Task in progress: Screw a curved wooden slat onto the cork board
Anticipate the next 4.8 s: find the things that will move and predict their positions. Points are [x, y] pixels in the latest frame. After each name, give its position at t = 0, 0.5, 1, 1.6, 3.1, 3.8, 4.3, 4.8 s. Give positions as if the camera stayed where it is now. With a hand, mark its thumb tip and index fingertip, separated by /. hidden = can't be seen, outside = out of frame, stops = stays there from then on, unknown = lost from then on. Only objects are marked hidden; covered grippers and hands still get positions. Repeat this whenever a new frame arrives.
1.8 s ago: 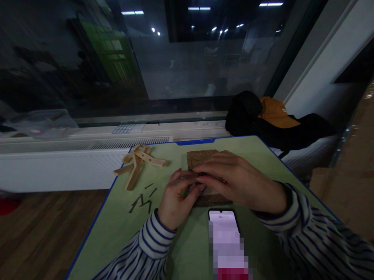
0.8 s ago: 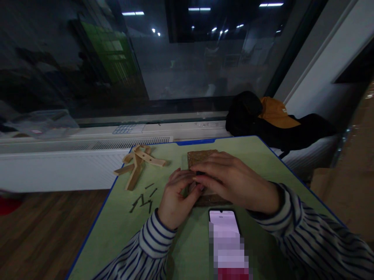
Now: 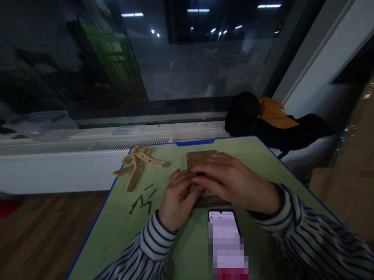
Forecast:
left hand: [201, 186]/[203, 182] [199, 185]/[200, 181] [200, 185]/[203, 180] [199, 185]/[204, 180] [199, 185]/[201, 180] [195, 193]/[199, 178] [196, 193]/[199, 178] [198, 195]/[199, 176]

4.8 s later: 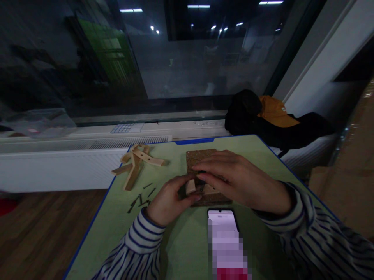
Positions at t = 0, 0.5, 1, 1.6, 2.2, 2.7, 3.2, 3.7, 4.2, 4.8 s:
small black screwdriver: [199, 178] [201, 177] [200, 176] [199, 177] [199, 177] [199, 175] [199, 174] [197, 175] [197, 175] [195, 168]
left hand: [197, 195]/[198, 175] [202, 186]/[199, 175] [200, 183]/[202, 178] [200, 183]/[201, 177] [201, 183]/[201, 178] [202, 185]/[205, 181] [199, 184]/[201, 181] [200, 185]/[202, 181] [193, 194]/[194, 178] [192, 195]/[194, 181]
right hand: [201, 177]/[191, 171] [203, 178]/[192, 172] [201, 177]/[192, 171] [203, 177]/[192, 173] [201, 179]/[191, 172] [199, 178]/[191, 173] [198, 181]/[190, 174] [197, 180]/[188, 174] [200, 175]/[191, 170] [201, 170]/[192, 170]

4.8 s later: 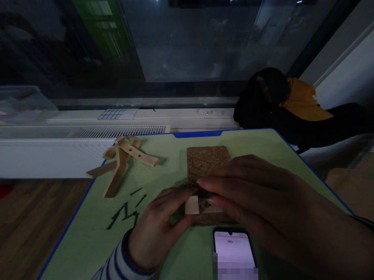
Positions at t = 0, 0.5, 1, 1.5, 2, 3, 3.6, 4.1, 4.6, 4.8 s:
small black screwdriver: [205, 194] [203, 192] [203, 196] [205, 197] [204, 193] [208, 198] [215, 205] [214, 208] [217, 211] [221, 218]
black screw: [207, 205] [205, 202] [204, 203] [205, 204] [205, 204] [209, 212] [217, 223] hidden hidden hidden
left hand: [194, 215]/[197, 195] [193, 213]/[198, 196] [194, 215]/[198, 196] [194, 215]/[198, 196] [195, 213]/[198, 194] [197, 217]/[196, 189] [197, 216]/[196, 188] [203, 218]/[202, 188] [210, 205]/[211, 201] [209, 205]/[212, 200]
right hand: [217, 202]/[199, 195] [218, 202]/[197, 187] [218, 207]/[196, 191] [216, 205]/[199, 193] [216, 204]/[194, 182] [229, 204]/[199, 191] [235, 213]/[202, 193] [229, 216]/[198, 191] [228, 224]/[200, 200] [233, 232]/[201, 202]

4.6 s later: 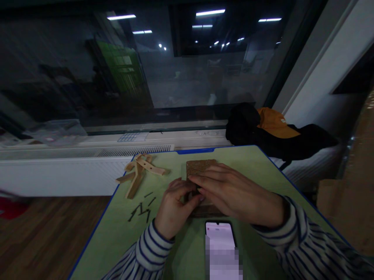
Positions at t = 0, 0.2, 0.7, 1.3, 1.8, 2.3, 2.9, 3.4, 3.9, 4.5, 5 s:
left hand: [199, 195]/[199, 192] [198, 195]/[200, 192] [199, 196]/[197, 195] [201, 196]/[200, 194] [199, 195]/[198, 192] [199, 195]/[199, 193] [197, 194]/[198, 192] [198, 196]/[202, 192] [197, 196]/[198, 193] [197, 198]/[199, 191] [189, 205]/[192, 187]
right hand: [202, 193]/[189, 183] [202, 194]/[188, 182] [201, 194]/[189, 190] [200, 192]/[190, 189] [199, 192]/[189, 188] [199, 191]/[188, 186] [198, 191]/[185, 184] [196, 191]/[190, 187] stops

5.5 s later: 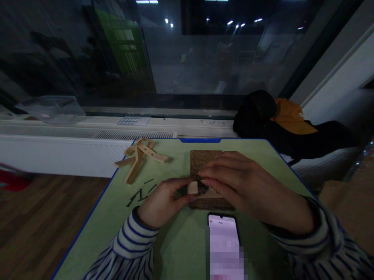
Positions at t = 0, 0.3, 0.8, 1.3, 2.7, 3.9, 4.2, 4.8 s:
left hand: [194, 196]/[199, 179] [194, 196]/[198, 180] [200, 195]/[201, 178] [204, 185]/[205, 181] [206, 188]/[208, 184] [205, 188]/[209, 183] [204, 188]/[205, 183] [205, 189]/[211, 184]

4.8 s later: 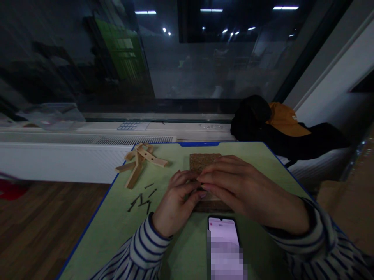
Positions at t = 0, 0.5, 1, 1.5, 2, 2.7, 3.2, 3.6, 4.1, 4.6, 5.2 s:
right hand: [207, 189]/[200, 187] [209, 190]/[195, 184] [207, 189]/[198, 185] [209, 190]/[196, 185] [206, 190]/[197, 183] [208, 188]/[200, 182] [208, 190]/[195, 179] [208, 188]/[198, 186] [206, 189]/[196, 181] [206, 188]/[198, 188] [203, 188]/[195, 184]

